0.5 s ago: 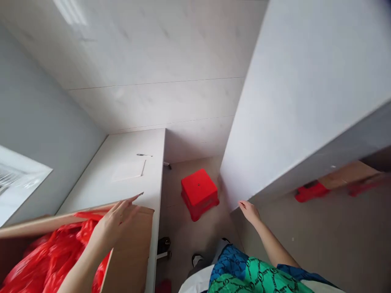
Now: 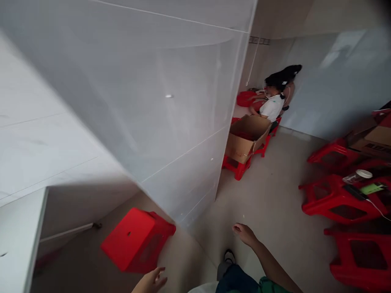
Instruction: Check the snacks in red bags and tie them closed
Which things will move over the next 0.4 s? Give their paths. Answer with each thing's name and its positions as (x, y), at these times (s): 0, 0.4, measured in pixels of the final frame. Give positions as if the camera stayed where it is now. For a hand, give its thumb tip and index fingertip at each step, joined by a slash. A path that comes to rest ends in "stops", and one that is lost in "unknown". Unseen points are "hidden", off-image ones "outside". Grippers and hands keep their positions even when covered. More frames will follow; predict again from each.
left hand: (167, 274)/(167, 267) (226, 192)/(223, 191)
right hand: (233, 226)/(231, 230) (256, 190)/(254, 194)

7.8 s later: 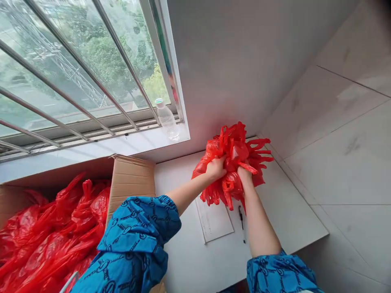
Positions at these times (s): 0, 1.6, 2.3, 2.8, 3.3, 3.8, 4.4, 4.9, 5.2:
bunch of red plastic snack bags: (232, 165) (252, 160) stops
red plastic snack bag: hidden hidden hidden hidden hidden (255, 182) (223, 241) (223, 240) (208, 226)
left hand: (226, 169)/(227, 159) (219, 259)/(225, 256) (220, 258)/(225, 256) (210, 251)/(211, 245) (211, 251)/(214, 241) (215, 246)/(215, 234) (205, 241)/(199, 230) (226, 253)/(224, 240) (201, 229)/(201, 228)

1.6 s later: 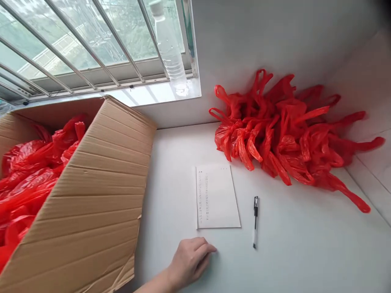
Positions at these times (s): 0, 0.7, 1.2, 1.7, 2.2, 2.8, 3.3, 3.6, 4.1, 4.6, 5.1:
red plastic snack bag: hidden hidden hidden hidden (285, 167) (211, 231) (214, 231) (196, 206) (212, 224) (209, 215) (214, 222)
left hand: (206, 253)/(215, 253) (207, 253)/(215, 253) (195, 239)/(199, 232) (197, 240)/(204, 228) (204, 236)/(208, 221) (181, 222)/(176, 204) (215, 251)/(216, 232) (184, 206)/(186, 205) (201, 215)/(204, 211) (190, 205)/(192, 201) (199, 218)/(200, 208)

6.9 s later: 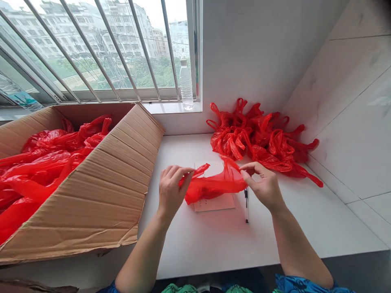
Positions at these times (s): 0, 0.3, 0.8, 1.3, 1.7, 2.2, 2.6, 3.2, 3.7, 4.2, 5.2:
red plastic snack bag: (213, 186) (211, 184) (214, 191) (217, 191) (218, 191) (214, 188) (216, 185) (215, 188) (208, 173) (204, 167) (210, 174)
left hand: (191, 175)/(193, 174) (175, 173)/(177, 165) (208, 204)/(212, 191) (201, 201)/(195, 196) (217, 192)/(213, 183) (201, 181)/(203, 184) (212, 183)/(210, 183) (191, 195)/(189, 181) (179, 158)/(176, 155) (178, 137)/(180, 144) (207, 158)/(208, 164)
right hand: (244, 173)/(242, 171) (251, 183)/(253, 176) (221, 207)/(215, 183) (231, 197)/(237, 199) (223, 194)/(217, 187) (241, 195)/(238, 173) (243, 191)/(234, 176) (256, 193)/(263, 195) (242, 137)/(239, 134) (216, 148)/(223, 126) (219, 142)/(209, 150)

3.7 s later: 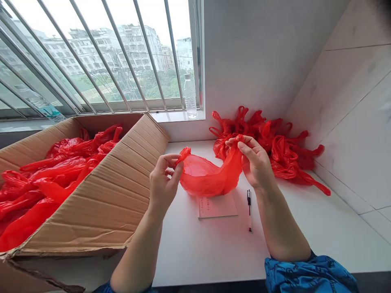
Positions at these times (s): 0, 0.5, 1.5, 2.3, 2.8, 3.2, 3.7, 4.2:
red plastic snack bag: (209, 177) (205, 172) (212, 178) (206, 184) (209, 184) (211, 188) stops
left hand: (183, 163)/(180, 160) (182, 144)/(184, 150) (209, 164)/(210, 169) (208, 160)/(212, 161) (192, 162)/(188, 154) (208, 177)/(206, 166) (208, 183)/(210, 172) (209, 184)/(211, 175)
right hand: (240, 143)/(238, 140) (217, 154)/(224, 134) (220, 148)/(211, 156) (218, 166)/(224, 169) (243, 184)/(240, 185) (211, 184)/(212, 164) (212, 187)/(214, 172) (212, 188)/(213, 174)

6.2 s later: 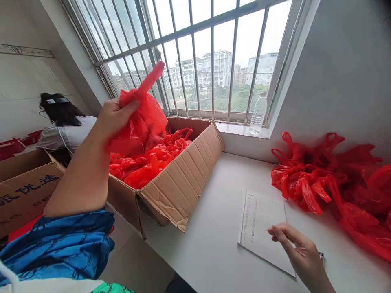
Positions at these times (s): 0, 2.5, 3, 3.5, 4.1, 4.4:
red plastic snack bag: hidden hidden (356, 221) (369, 220) (302, 198) (264, 201)
right hand: (274, 231)/(271, 237) (277, 220)/(277, 231) (346, 225)/(349, 223) (342, 222)/(343, 219) (322, 203)/(318, 197) (283, 208)/(277, 202)

